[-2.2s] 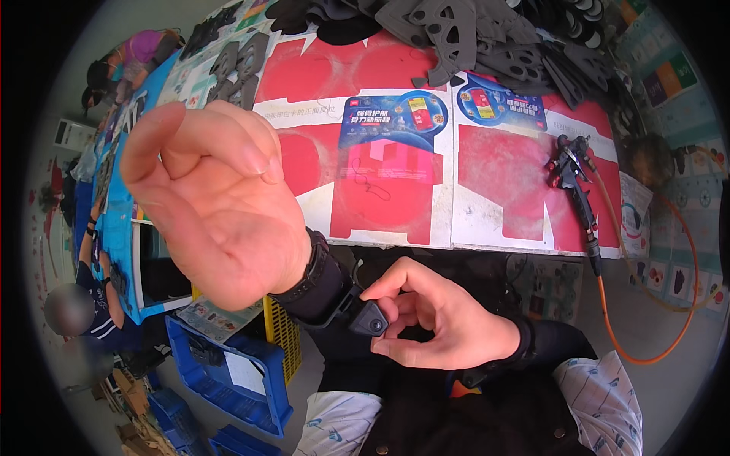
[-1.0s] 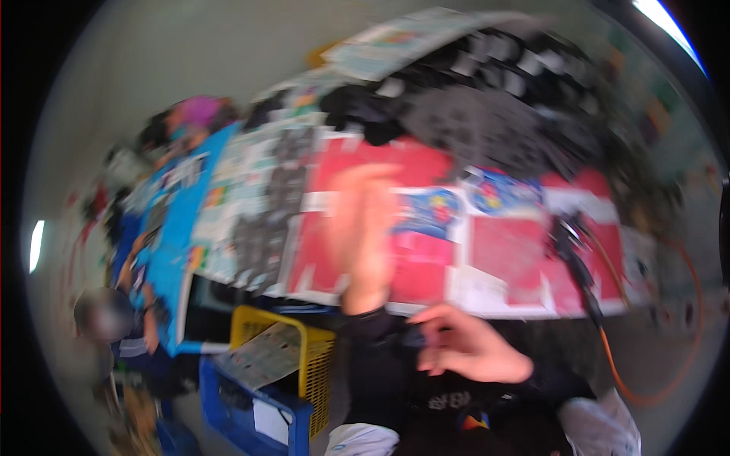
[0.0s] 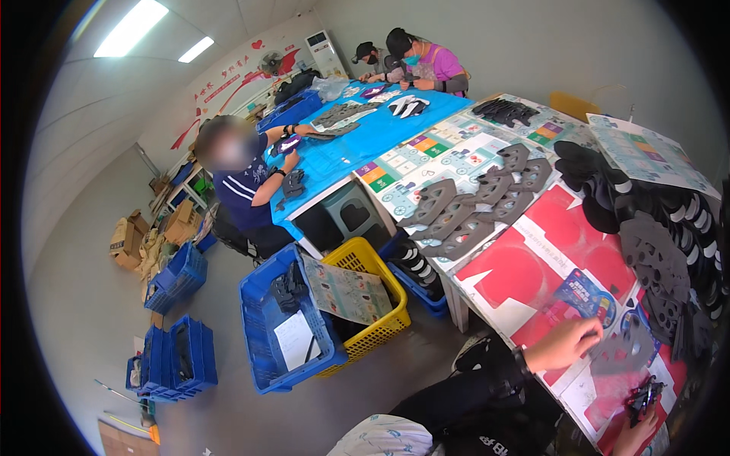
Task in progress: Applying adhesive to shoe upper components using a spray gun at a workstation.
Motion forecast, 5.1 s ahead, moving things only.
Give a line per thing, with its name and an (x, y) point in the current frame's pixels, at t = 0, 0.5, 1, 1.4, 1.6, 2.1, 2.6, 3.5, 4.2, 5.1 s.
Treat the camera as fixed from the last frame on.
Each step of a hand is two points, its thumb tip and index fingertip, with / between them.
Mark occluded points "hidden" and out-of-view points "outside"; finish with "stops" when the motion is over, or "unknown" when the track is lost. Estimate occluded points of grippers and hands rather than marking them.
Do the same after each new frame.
black spray gun with red knobs: (643, 398) (643, 398) (643, 398) (643, 398) (643, 398) (643, 398) (643, 398) (643, 398) (642, 403) (607, 415)
gray shoe upper panel with cutouts: (623, 348) (598, 365) (598, 365) (598, 365) (598, 365) (598, 365) (598, 365) (598, 365) (603, 369) (605, 371)
left hand: (596, 340)/(596, 336) (434, 264)/(431, 259) (252, 323)/(248, 324) (345, 291)/(338, 289) (342, 303)/(331, 299) (281, 322)/(275, 322) (306, 332)/(303, 334) (509, 304)/(511, 294) (563, 365)/(565, 341) (572, 366)/(568, 359)
right hand: (628, 415)/(653, 407) (589, 392)/(583, 405) (540, 327)/(539, 310) (560, 383)/(534, 375) (457, 387)/(437, 370) (440, 391)/(438, 396) (441, 385)/(440, 389) (584, 430)/(576, 432) (622, 427)/(649, 408) (594, 430)/(597, 417)

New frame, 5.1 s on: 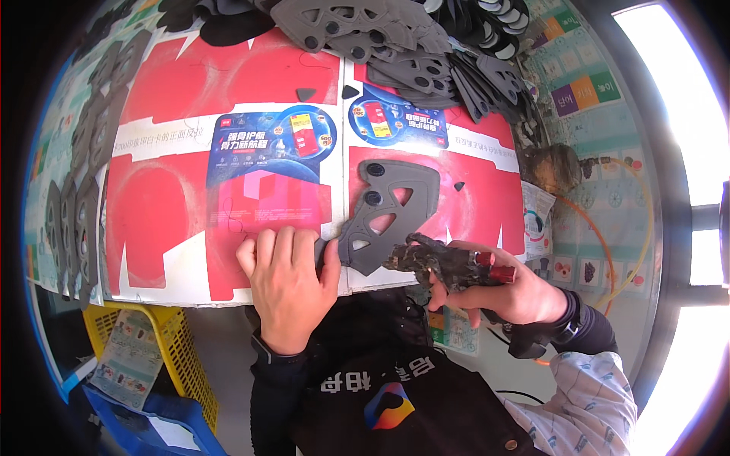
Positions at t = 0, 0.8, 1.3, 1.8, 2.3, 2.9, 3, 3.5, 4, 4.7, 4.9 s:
black spray gun with red knobs: (451, 264) (427, 268) (437, 260) (454, 241) (471, 220) (472, 200) (466, 199) (458, 215) (452, 223) (447, 248) (438, 249)
right hand: (451, 299)/(435, 273) (426, 303)/(411, 265) (436, 297)/(423, 255) (450, 279)/(437, 259) (465, 257)/(454, 239) (465, 232)/(457, 221) (459, 230)/(452, 221) (452, 248)/(443, 236) (448, 260)/(437, 243) (444, 287)/(421, 247) (436, 287)/(416, 244)

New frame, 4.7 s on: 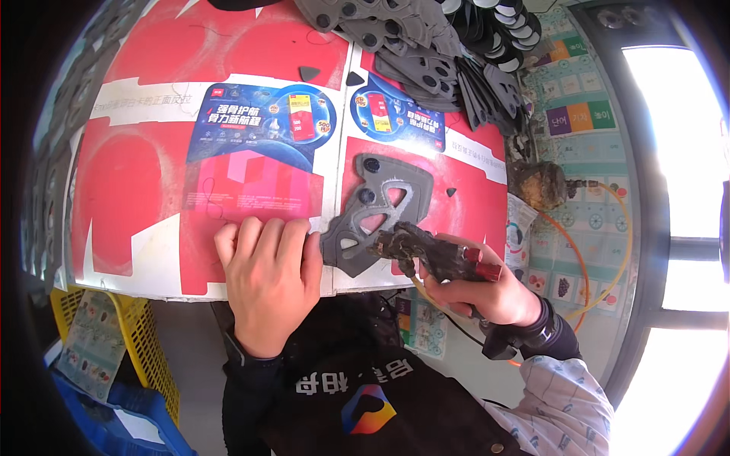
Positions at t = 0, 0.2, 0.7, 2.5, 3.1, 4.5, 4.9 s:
black spray gun with red knobs: (439, 255) (429, 255) (453, 256) (519, 241) (507, 253) (420, 285) (438, 274)
gray shoe upper panel with cutouts: hidden hidden hidden (393, 87) (383, 203) (382, 226) (381, 225)
left hand: (309, 237)/(300, 233) (311, 239)/(305, 234) (315, 245)/(312, 233) (461, 5)/(453, 6) (329, 254)/(307, 240) (320, 253)/(315, 253) unknown
right hand: (435, 295)/(412, 251) (427, 294)/(407, 248) (459, 302)/(434, 254) (507, 267)/(514, 238) (500, 283)/(494, 251) (424, 320)/(402, 285) (437, 310)/(414, 275)

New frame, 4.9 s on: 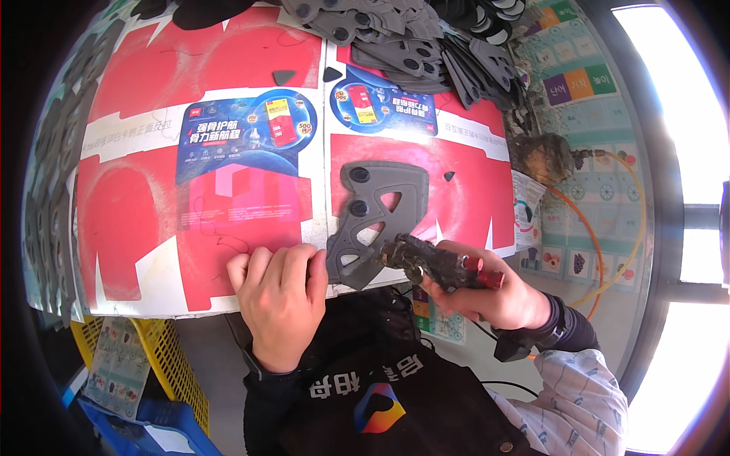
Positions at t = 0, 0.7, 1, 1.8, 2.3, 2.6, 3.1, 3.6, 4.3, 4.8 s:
black spray gun with red knobs: (440, 264) (464, 232) (471, 213) (449, 220) (456, 233) (436, 243) (439, 262) (419, 273) (500, 254) (502, 240)
gray shoe upper panel with cutouts: (376, 220) (375, 220) (374, 219) (374, 220) (374, 221) (371, 222) (372, 220) (372, 222) (382, 224) (308, 149)
right hand: (442, 303)/(416, 267) (460, 274)/(443, 249) (468, 254)/(455, 229) (449, 264)/(433, 240) (458, 275)/(438, 251) (433, 285)/(412, 257) (440, 299)/(418, 252) (422, 311)/(402, 260) (496, 290)/(480, 259) (512, 269)/(496, 238)

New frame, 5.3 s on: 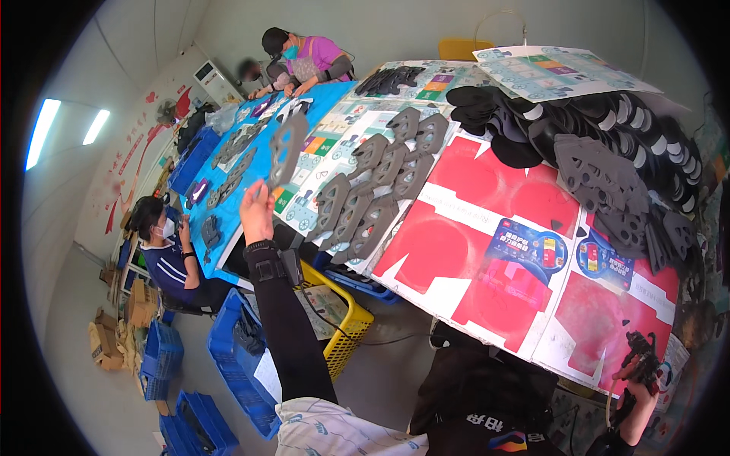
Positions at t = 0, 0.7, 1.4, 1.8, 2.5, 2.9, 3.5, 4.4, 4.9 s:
black spray gun with red knobs: (641, 361) (632, 364) (642, 379) (632, 379) (595, 377) (573, 370) (564, 369) (599, 358) (615, 344)
gray shoe upper panel with cutouts: hidden hidden (586, 187) (574, 317) (569, 323) stops
left hand: (264, 185)/(262, 180) (535, 202)/(516, 183) (564, 167)/(564, 161) (539, 326)/(542, 288) (524, 334)/(518, 331) (518, 340)/(511, 335) stops
right hand: (636, 385)/(637, 361) (618, 384)/(622, 361) (628, 404)/(634, 378) (618, 406)/(624, 376) (585, 402)/(584, 375) (563, 392)/(560, 373) (557, 388)/(555, 370) (585, 380)/(585, 362) (601, 369)/(603, 351)

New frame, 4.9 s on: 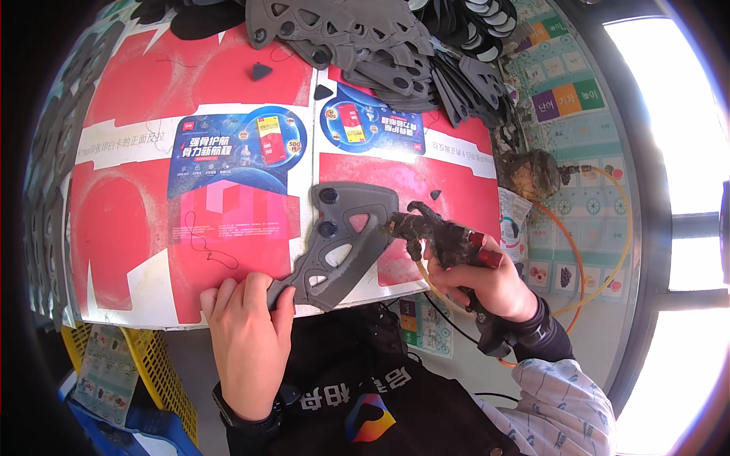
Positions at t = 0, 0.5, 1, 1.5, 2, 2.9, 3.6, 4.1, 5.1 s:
black spray gun with red knobs: (445, 239) (435, 230) (423, 244) (419, 256) (401, 271) (386, 290) (494, 244) (509, 253) (514, 272)
right hand: (440, 279)/(429, 254) (430, 272)/(419, 247) (419, 284)/(406, 261) (417, 296)/(405, 278) (402, 311)/(381, 266) (389, 327)/(369, 278) (505, 288)/(478, 246) (507, 295)/(494, 265) (510, 312)/(497, 276)

